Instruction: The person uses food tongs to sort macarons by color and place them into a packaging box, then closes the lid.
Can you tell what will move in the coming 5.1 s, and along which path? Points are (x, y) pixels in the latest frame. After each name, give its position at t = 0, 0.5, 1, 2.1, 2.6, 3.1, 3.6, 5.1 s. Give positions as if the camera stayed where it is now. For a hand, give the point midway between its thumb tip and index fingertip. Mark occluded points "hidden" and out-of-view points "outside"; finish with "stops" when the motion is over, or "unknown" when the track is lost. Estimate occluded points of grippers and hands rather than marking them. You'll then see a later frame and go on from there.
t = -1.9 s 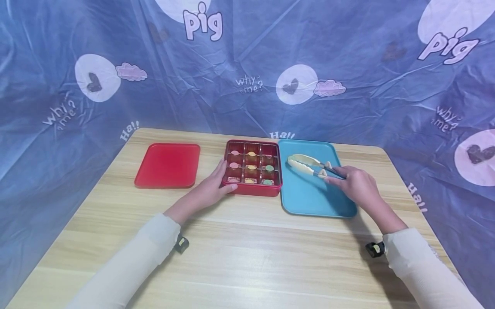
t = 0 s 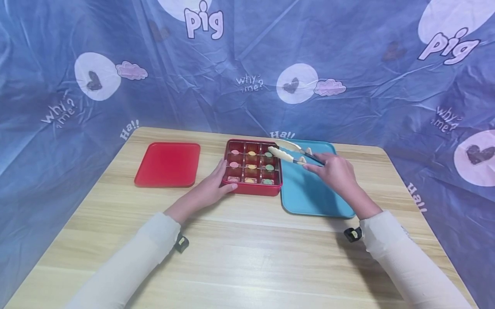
cream and steel food tongs: (306, 157) (322, 160) (356, 163) (371, 180) stops
right hand: (316, 160) (332, 162) (372, 170) (382, 187) (381, 173) (335, 165) (267, 151) (197, 146)

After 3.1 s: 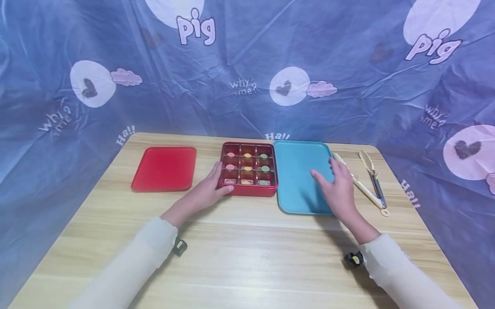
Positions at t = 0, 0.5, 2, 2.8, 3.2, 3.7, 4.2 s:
red square box lid: (165, 168) (165, 168) (165, 167) (165, 166) (162, 161) (162, 153) (199, 155)
left hand: (231, 173) (199, 160) (131, 171) (134, 176) (130, 173) (128, 167) (167, 170)
right hand: (328, 164) (261, 152) (193, 149) (193, 148) (194, 144) (200, 129) (235, 124)

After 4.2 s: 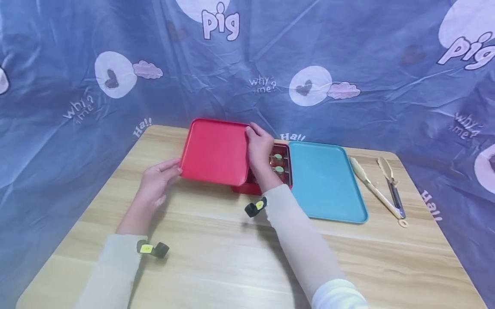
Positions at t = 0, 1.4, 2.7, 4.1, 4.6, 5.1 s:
red square box lid: (217, 152) (275, 145) (276, 138) (267, 155) (264, 158) (263, 159)
left hand: (183, 165) (242, 157) (244, 151) (247, 134) (246, 137) (244, 138)
right hand: (253, 122) (316, 120) (321, 107) (303, 167) (298, 171) (296, 172)

